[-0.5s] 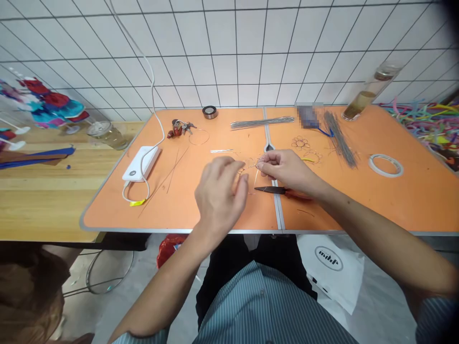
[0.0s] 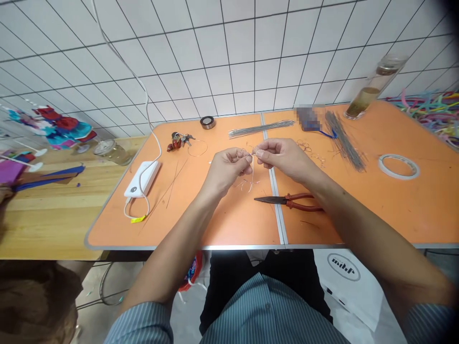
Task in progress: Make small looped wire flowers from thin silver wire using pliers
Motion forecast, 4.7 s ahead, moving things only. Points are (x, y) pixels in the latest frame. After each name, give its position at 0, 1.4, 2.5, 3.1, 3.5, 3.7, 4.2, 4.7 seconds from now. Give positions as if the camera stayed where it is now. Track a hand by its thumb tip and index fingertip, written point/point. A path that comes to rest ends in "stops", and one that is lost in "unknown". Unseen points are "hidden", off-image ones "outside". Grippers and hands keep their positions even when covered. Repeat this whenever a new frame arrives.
looped silver wire flower piece: (245, 172) (250, 173) (249, 172) (254, 174) stops
left hand: (258, 157)/(250, 162) (249, 152)/(248, 156) (253, 156)/(252, 161) (260, 160)/(258, 167) (261, 160)/(258, 168) (260, 160)/(257, 167) (263, 160)/(259, 169) (257, 158)/(256, 164)
right hand: (252, 153)/(256, 157) (259, 159)/(255, 163) (259, 160)/(261, 163) (254, 157)/(260, 164) (253, 157)/(261, 165) (253, 155)/(261, 164) (255, 155)/(263, 165) (257, 152)/(262, 162)

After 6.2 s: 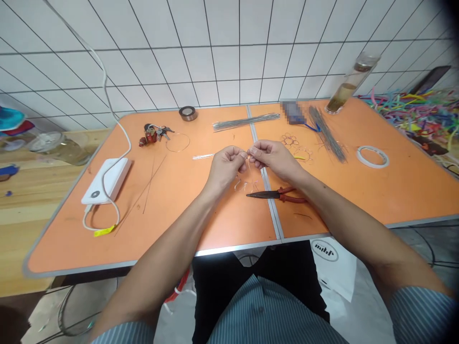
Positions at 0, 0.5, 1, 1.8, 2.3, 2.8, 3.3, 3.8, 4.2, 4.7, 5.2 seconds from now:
looped silver wire flower piece: (245, 173) (261, 161) (283, 162) (292, 163) (273, 169) (251, 171) (246, 161) (242, 162) (245, 162) (242, 162) (241, 167)
left hand: (250, 153)/(245, 160) (257, 129)/(258, 144) (291, 150)/(281, 147) (299, 152)/(285, 149) (293, 150)/(277, 155) (261, 150)/(249, 157) (253, 144)/(246, 149) (247, 143)/(240, 147) (247, 146)/(242, 149) (245, 146)/(240, 149) (245, 147)/(239, 152)
right hand: (244, 152)/(251, 156) (265, 137)/(277, 141) (304, 133)/(307, 137) (309, 133)/(311, 144) (287, 145)/(286, 154) (261, 142)/(261, 153) (250, 137)/(255, 143) (249, 151)/(251, 156) (252, 150)/(253, 158) (254, 148)/(250, 153) (252, 151)/(247, 158)

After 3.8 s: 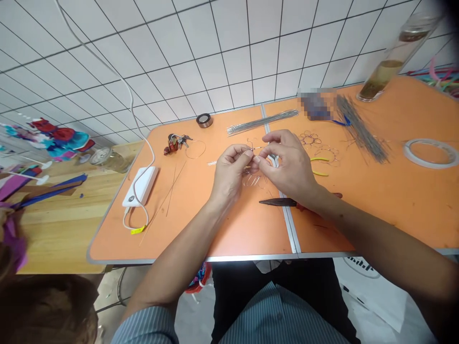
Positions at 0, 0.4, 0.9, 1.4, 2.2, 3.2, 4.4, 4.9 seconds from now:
looped silver wire flower piece: (252, 170) (255, 169) (252, 170) (251, 174) (252, 179) (258, 182) (252, 182) (253, 174)
left hand: (256, 150)/(249, 154) (257, 153)/(252, 156) (254, 153)/(250, 157) (254, 154)/(249, 160) (261, 162)/(256, 168) (259, 157)/(253, 163) (254, 158)/(249, 163) (253, 155)/(247, 163)
right hand: (259, 158)/(262, 163) (263, 157)/(264, 165) (264, 154)/(261, 159) (263, 158)/(258, 165) (256, 152)/(263, 155) (265, 159)/(264, 162) (261, 163)/(258, 167) (269, 156)/(262, 161)

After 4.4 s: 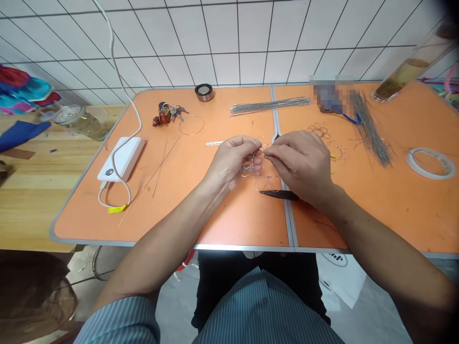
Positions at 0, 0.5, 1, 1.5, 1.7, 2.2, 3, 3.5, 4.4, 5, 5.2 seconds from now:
looped silver wire flower piece: (258, 170) (260, 161) (267, 162) (268, 162) (267, 161) (266, 163) (267, 162) (266, 163) (263, 164) stops
right hand: (271, 150)/(265, 155) (282, 143)/(272, 148) (276, 153)/(274, 159) (276, 152)/(274, 157) (273, 151)/(272, 157) (281, 150)/(280, 160) (280, 150)/(277, 145) (279, 152)/(274, 138) (274, 152)/(272, 147) (278, 155)/(266, 163) (279, 154)/(271, 163)

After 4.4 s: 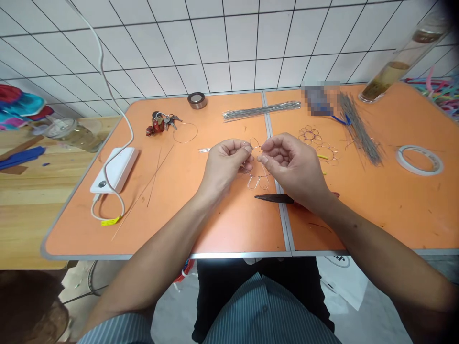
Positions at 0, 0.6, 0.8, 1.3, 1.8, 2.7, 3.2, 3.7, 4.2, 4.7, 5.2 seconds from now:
left hand: (256, 147)/(251, 153) (258, 149)/(253, 157) (258, 149)/(252, 157) (254, 143)/(249, 151) (257, 146)/(252, 153) (262, 146)/(256, 155) (264, 150)/(258, 155) (261, 148)/(255, 157) (262, 145)/(251, 157) (270, 152)/(257, 162) (271, 155)/(261, 163)
right hand: (265, 157)/(263, 152) (269, 159)/(259, 167) (270, 158)/(264, 168) (270, 153)/(263, 157) (262, 158)/(258, 161) (255, 160)/(258, 169) (256, 158)/(260, 166) (254, 157)/(262, 162) (272, 165)/(277, 148) (260, 163)/(267, 146) (263, 162)/(271, 147)

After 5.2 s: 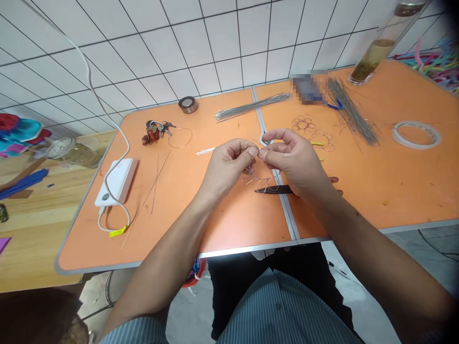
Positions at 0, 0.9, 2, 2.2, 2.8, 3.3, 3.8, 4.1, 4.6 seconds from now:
red-handled long-nose pliers: (290, 190) (290, 190) (332, 182) (336, 181) (317, 175) (314, 168) (304, 177) (294, 176) (292, 175)
looped silver wire flower piece: (255, 171) (250, 172) (245, 168) (246, 167) (248, 174) (246, 179) (249, 174) stops
left hand: (265, 146)/(256, 156) (258, 142)/(252, 150) (245, 134)/(246, 145) (247, 135)/(246, 146) (255, 145)/(253, 155) (258, 151)/(256, 160) (251, 141)/(252, 150) stops
right hand: (258, 154)/(264, 139) (267, 162)/(267, 147) unknown

